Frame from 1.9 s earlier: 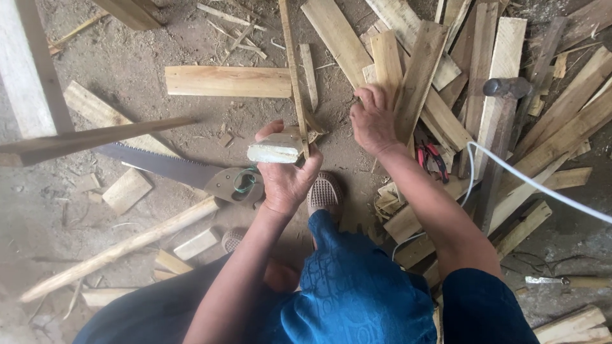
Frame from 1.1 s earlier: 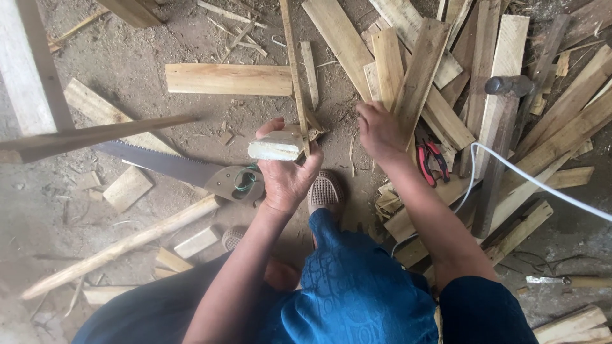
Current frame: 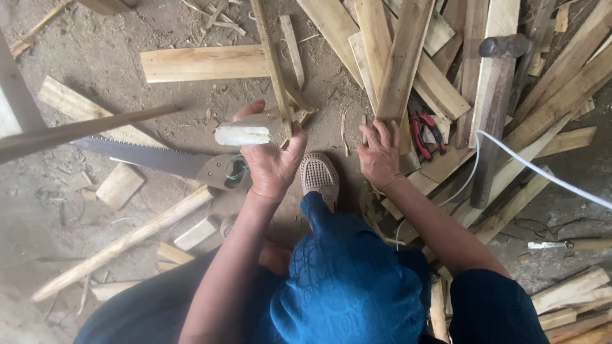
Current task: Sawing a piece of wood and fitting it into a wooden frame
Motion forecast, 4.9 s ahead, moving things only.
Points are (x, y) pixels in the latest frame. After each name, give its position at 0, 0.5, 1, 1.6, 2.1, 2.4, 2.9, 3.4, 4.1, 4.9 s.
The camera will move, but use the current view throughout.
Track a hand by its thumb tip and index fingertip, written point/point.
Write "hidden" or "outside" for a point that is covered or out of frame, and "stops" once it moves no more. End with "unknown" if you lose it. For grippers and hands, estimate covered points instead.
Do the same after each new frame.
thick pale wooden plank: (249, 132) (252, 130) (249, 130) (243, 128) (234, 131) (232, 133) (242, 124) (251, 100) (251, 97) (246, 103)
small nail: (364, 134) (348, 136) (304, 124) (290, 118) (291, 116) (289, 118) (296, 118) (296, 109) (290, 98) (288, 102)
right hand: (362, 148)/(364, 151) (355, 138)/(355, 131) (320, 124)/(311, 124) (300, 114)/(292, 115) (304, 112)/(294, 112) (300, 116)/(293, 116) (304, 116)/(296, 117) (302, 108)/(296, 105) (296, 102)/(291, 99) (289, 106)/(286, 105)

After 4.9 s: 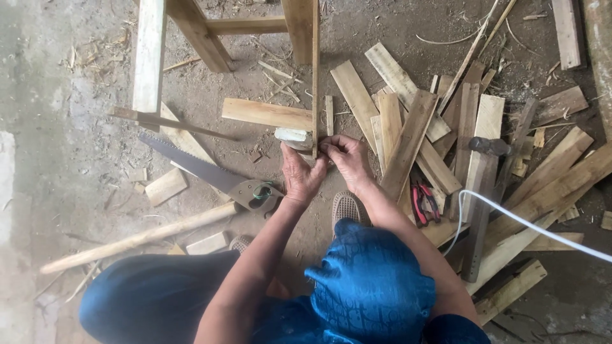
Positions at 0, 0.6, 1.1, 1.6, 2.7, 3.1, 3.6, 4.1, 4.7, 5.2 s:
thick pale wooden plank: (293, 138) (292, 145) (291, 140) (296, 144) (291, 155) (292, 154) (293, 155) (292, 154) (295, 156) (302, 148)
small nail: (321, 144) (322, 149) (320, 149) (322, 150) (326, 156) stops
left hand: (324, 155)/(298, 140) (309, 163)/(303, 142) (309, 152)/(305, 146) (333, 162)/(308, 145) stops
right hand: (321, 147)/(319, 146) (320, 150)/(320, 149) (319, 152)/(319, 150) (324, 150)/(322, 148) (332, 157)/(328, 156) (335, 156)/(329, 154) (333, 157)/(331, 150) (332, 157)/(334, 155) (332, 162)/(330, 154) (335, 151)/(331, 153)

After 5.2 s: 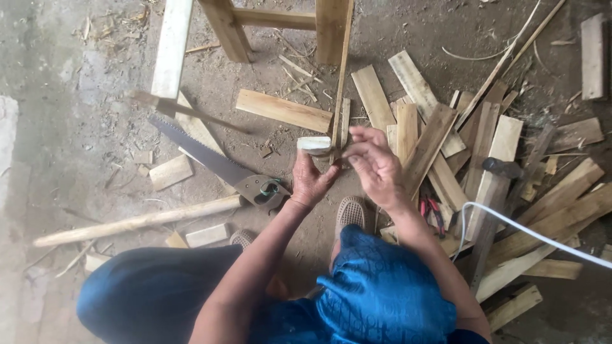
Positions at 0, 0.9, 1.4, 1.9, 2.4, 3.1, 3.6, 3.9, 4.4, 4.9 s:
wooden frame: (173, 46) (173, 46) (173, 46) (173, 46) (173, 46) (179, 41) (185, 64) (184, 68) (182, 64) (194, 51)
thick pale wooden plank: (315, 145) (270, 139) (217, 205) (236, 198) (206, 192) stops
small nail: (343, 156) (378, 99) (340, 22) (365, 38) (356, 37) hidden hidden hidden hidden hidden
left hand: (340, 160)/(318, 144) (276, 160)/(277, 139) (231, 206)/(235, 200) (247, 204)/(253, 193) (243, 165)/(217, 136) (212, 112)/(176, 95) (217, 110)/(175, 96) (216, 112)/(169, 91) (213, 108)/(173, 92) (207, 111)/(175, 97)
right hand: (350, 152)/(346, 154) (382, 93)/(377, 98) (346, 22)/(344, 24) (361, 42)/(359, 46) (358, 36)/(360, 38) outside (359, 160)/(356, 158) (342, 164)/(342, 166) (388, 85)/(403, 77) (339, 16)/outside

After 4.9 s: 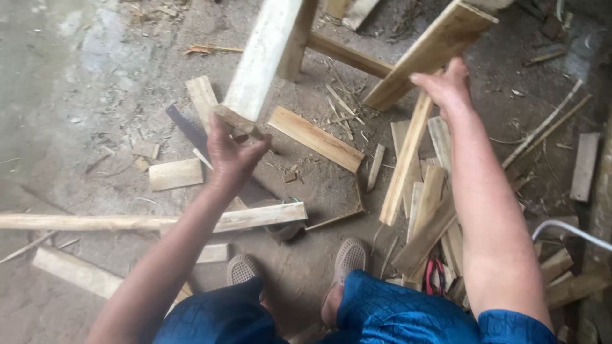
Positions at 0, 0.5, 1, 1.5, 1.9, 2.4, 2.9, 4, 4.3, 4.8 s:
wooden frame: (265, 55) (265, 54) (240, 49) (245, 32) (304, 47) (355, 68) (361, 75) (376, 79) (362, 96) (365, 111)
short flat tan board: (317, 140) (317, 140) (317, 140) (317, 140) (317, 140) (317, 140) (317, 140) (350, 173) (336, 183) (349, 177)
left hand: (266, 131)/(233, 101) (268, 128)/(236, 101) (243, 119)/(202, 85) (242, 97)/(189, 33) (291, 96)/(279, 62) (346, 114)/(353, 95) (362, 123)/(366, 102) (356, 143)/(365, 125) (319, 167)/(344, 155) (312, 170)/(344, 168)
right hand: (416, 81)/(439, 67) (432, 86)/(436, 66) (426, 86)/(430, 72) (345, 95)/(356, 86) (332, 104)/(341, 97) (332, 101)/(319, 97) (332, 119)/(316, 114) (343, 177)/(349, 163) (355, 194)/(357, 169) (364, 187)/(364, 167)

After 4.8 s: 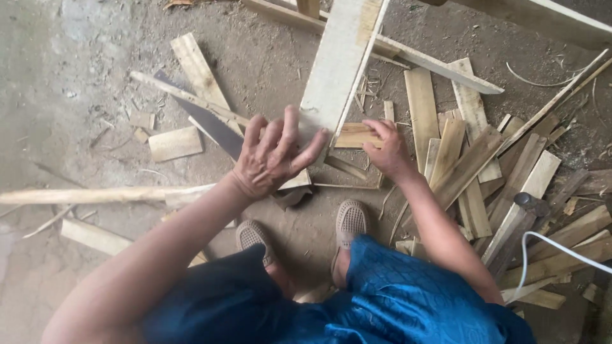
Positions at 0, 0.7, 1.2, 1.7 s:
wooden frame: (346, 53) (345, 65) (344, 70) (348, 65)
short flat tan board: (346, 136) (324, 161) (341, 161) (319, 174)
left hand: (292, 131)/(327, 126) (297, 125)/(326, 115) (291, 135)/(321, 132) (306, 139)/(325, 131)
right hand: (364, 146)/(363, 123) (342, 171)/(346, 148) (345, 161)/(347, 145) (347, 191)/(342, 159)

